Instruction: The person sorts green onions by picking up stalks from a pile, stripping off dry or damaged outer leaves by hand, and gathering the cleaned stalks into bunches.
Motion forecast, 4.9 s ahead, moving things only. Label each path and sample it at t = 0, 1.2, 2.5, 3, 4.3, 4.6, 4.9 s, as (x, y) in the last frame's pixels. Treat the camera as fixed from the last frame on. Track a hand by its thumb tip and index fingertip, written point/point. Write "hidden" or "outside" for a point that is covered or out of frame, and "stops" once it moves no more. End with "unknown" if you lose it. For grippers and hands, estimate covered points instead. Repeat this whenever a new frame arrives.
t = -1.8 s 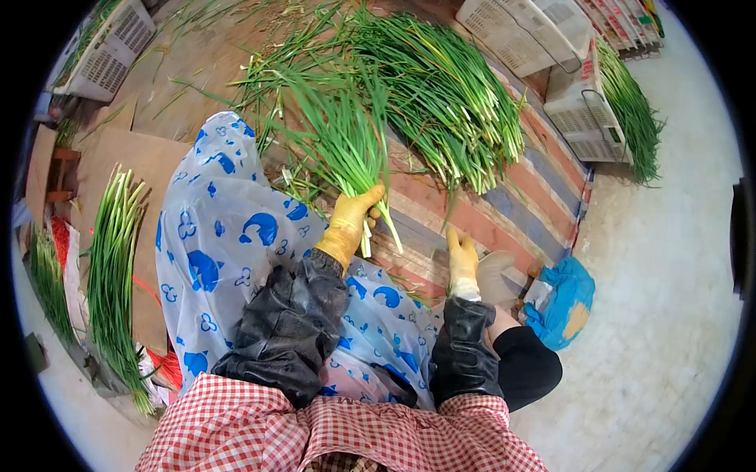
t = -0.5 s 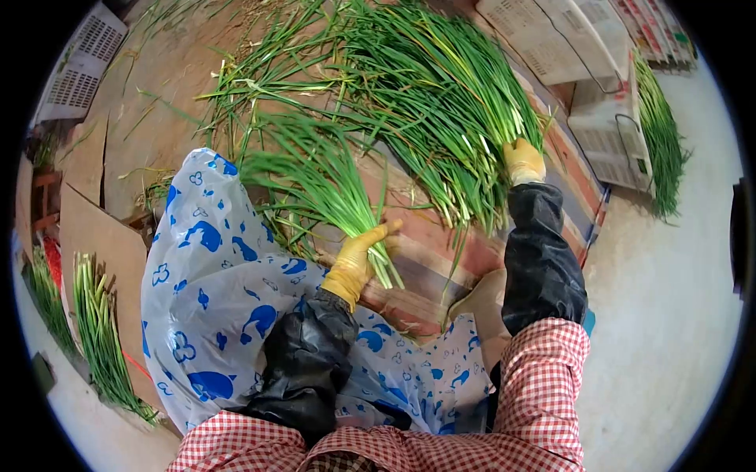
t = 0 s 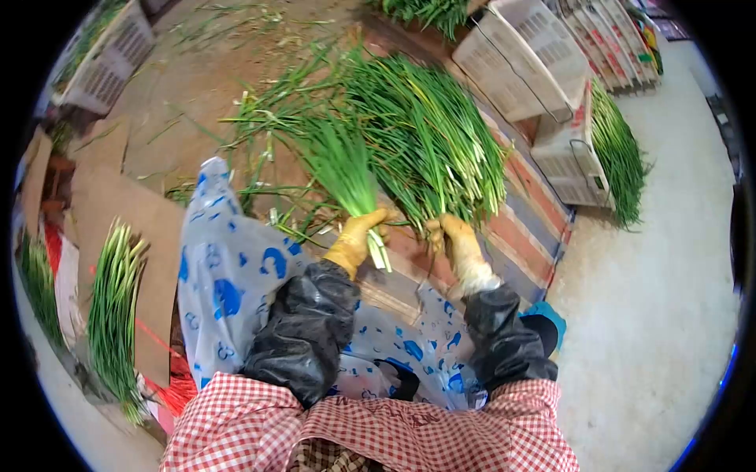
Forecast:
bunch of green onions: (347, 179) (438, 222) (351, 197) (349, 194) (342, 198) stops
left hand: (383, 217)/(389, 217) (414, 290)/(405, 260) (349, 225)/(367, 225) (348, 224)/(366, 225) (346, 226)/(362, 230) (347, 222)/(359, 222) (358, 225)/(364, 224)
right hand: (443, 216)/(431, 225) (431, 232)/(426, 226) (379, 237)/(379, 236) (368, 232)/(372, 234) stops

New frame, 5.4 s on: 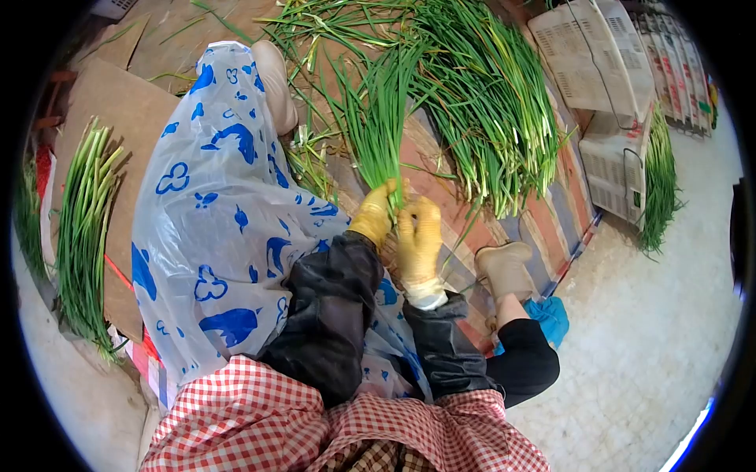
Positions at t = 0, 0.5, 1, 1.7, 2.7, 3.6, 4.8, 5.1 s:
bunch of green onions: (378, 142) (415, 48) (378, 104) (371, 114) (380, 125) (360, 122) (373, 140) (367, 136)
left hand: (393, 177)/(398, 180) (422, 100)/(438, 75) (417, 154)/(417, 156) (409, 161)/(411, 158) (404, 169)/(407, 172) (395, 167)/(398, 166) (395, 184)/(403, 184) (388, 184)/(398, 183)
right hand: (423, 209)/(423, 209) (432, 233)/(438, 236) (529, 123)/(532, 124) (527, 130)/(531, 131) (405, 204)/(410, 198) (526, 140)/(527, 138) (425, 177)/(416, 193) (417, 170)/(410, 188)

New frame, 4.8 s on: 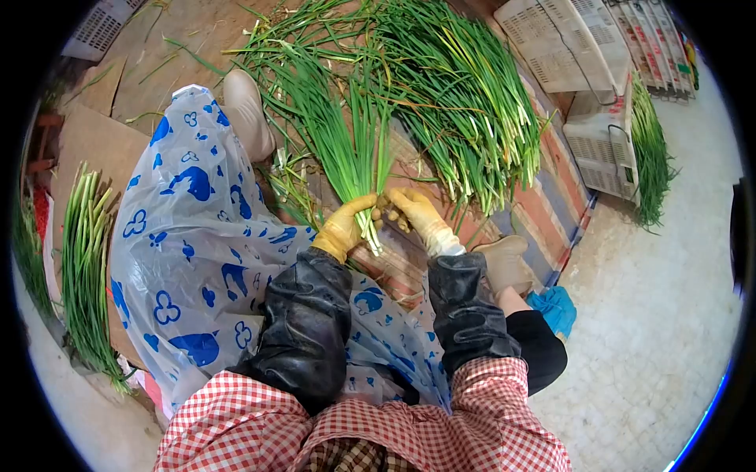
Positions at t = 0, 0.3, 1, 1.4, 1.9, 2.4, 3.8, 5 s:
bunch of green onions: (343, 156) (336, 153) (321, 164) (340, 164) (348, 159) (300, 110) (294, 130) (304, 143)
single green onion stalk: hidden hidden hidden hidden (386, 160) (368, 150) (368, 150) (360, 146)
left hand: (369, 196)/(378, 195) (362, 198)/(372, 195) (358, 217)/(364, 207) (369, 219)/(374, 212) (374, 199)/(382, 202) (330, 128)/(340, 122) (329, 163)/(328, 164) (340, 186)/(345, 188)
right hand: (394, 186)/(389, 203) (386, 180)/(381, 199) (538, 30)/(527, 29) (374, 187)/(381, 196) (390, 204)/(393, 208) (438, 260)/(440, 271) (417, 283)/(424, 285) (377, 222)/(386, 225)

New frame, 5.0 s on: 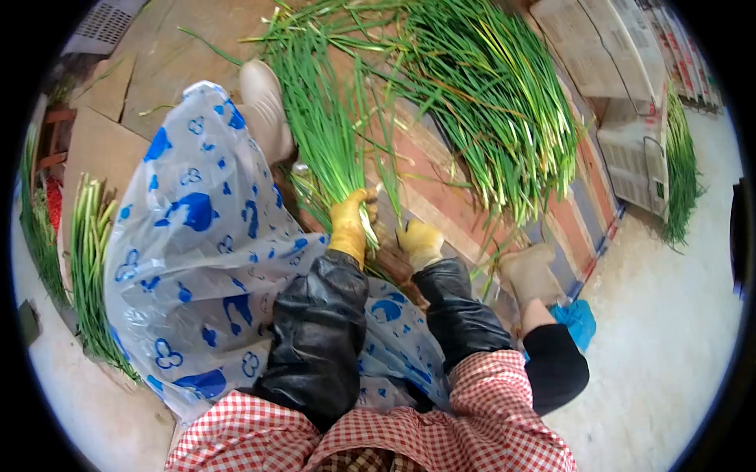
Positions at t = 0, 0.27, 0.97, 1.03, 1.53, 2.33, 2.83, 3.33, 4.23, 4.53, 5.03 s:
bunch of green onions: (326, 142) (329, 143) (350, 153) (346, 150) (362, 137) (392, 171) (368, 131) (375, 97) (394, 151) (400, 148) (363, 153)
single green onion stalk: (387, 165) (395, 159) (450, 202) (442, 196) (450, 168) hidden hidden hidden hidden hidden hidden
single green onion stalk: hidden hidden hidden hidden hidden hidden hidden hidden (456, 168) (457, 163) (428, 153)
left hand: (364, 190)/(370, 192) (364, 188)/(372, 188) (389, 203)/(394, 204) (386, 200)/(390, 199) (401, 201)/(403, 199) (396, 221)/(396, 215) (403, 177)/(398, 165) (406, 152)/(408, 160) (405, 193)/(415, 194) (415, 200)/(421, 199) (412, 194)/(417, 192)
right hand: (403, 230)/(412, 232) (420, 216)/(419, 225) (398, 216)/(393, 216) (393, 215)/(395, 210) (438, 154)/(445, 154) (409, 190)/(403, 187) (480, 267)/(484, 272) (486, 181)/(485, 183) (413, 270)/(412, 279) (430, 217)/(421, 218) (460, 251)/(455, 249)

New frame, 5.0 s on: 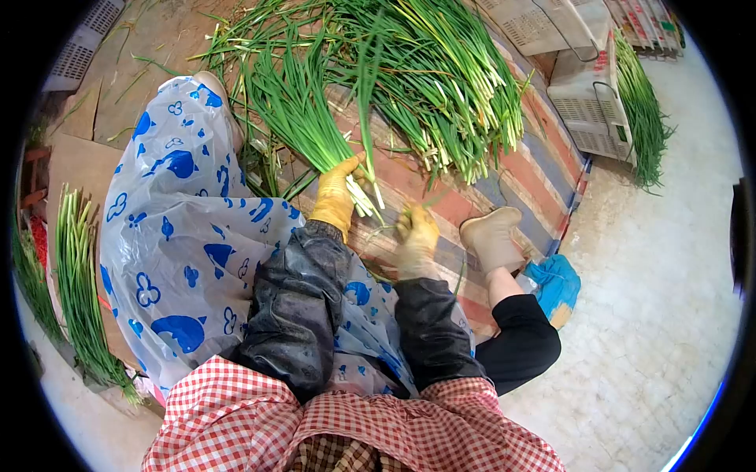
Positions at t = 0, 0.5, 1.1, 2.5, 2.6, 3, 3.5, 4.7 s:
bunch of green onions: (310, 127) (334, 124) (300, 127) (304, 113) (306, 112) (339, 111) (322, 113) (295, 118)
left hand: (358, 156)/(363, 155) (362, 166)/(366, 167) (336, 178)/(330, 180) (348, 158)/(351, 157) (351, 154)/(355, 155) (382, 148)/(390, 146) (354, 152)/(360, 151) (341, 150)/(342, 149)
right hand: (415, 206)/(410, 205) (372, 167)/(362, 178) (467, 109)/(460, 116) (499, 83)/(505, 82) (498, 79)/(502, 79) (402, 168)/(408, 168) (498, 76)/(504, 81) (502, 81)/(507, 86)

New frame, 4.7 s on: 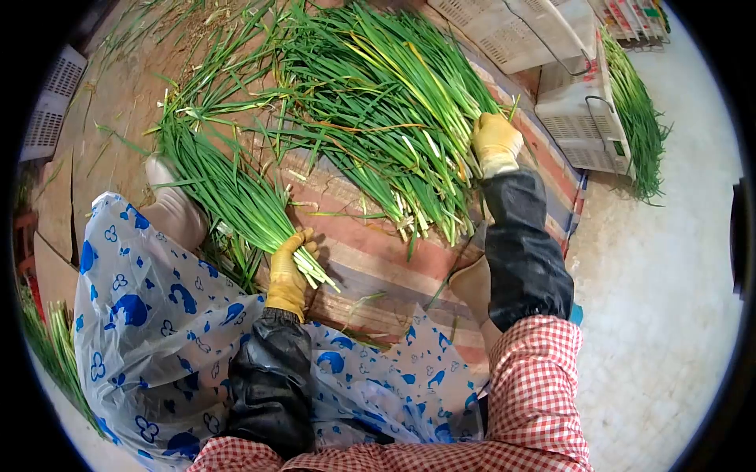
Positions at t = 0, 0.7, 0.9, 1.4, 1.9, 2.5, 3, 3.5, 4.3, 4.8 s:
bunch of green onions: (246, 203) (297, 205) (290, 197) (259, 206) (251, 195) (251, 185) (264, 197) (265, 204) (259, 203) (250, 205)
left hand: (298, 234)/(301, 229) (334, 245)/(341, 246) (331, 239)/(337, 239) (297, 244)/(306, 232) (286, 243)/(295, 239) (292, 231)/(301, 220) (307, 246)/(313, 242) (312, 252)/(319, 248) (305, 248)/(316, 245) (300, 243)/(308, 237)
right hand: (477, 121)/(483, 124) (345, 286)/(344, 293) (354, 259)/(350, 263) (403, 275)/(402, 282) (324, 258)/(320, 264) (412, 171)/(416, 171) (470, 122)/(477, 125) (466, 141)/(471, 142) (368, 250)/(373, 247) (453, 116)/(461, 119)

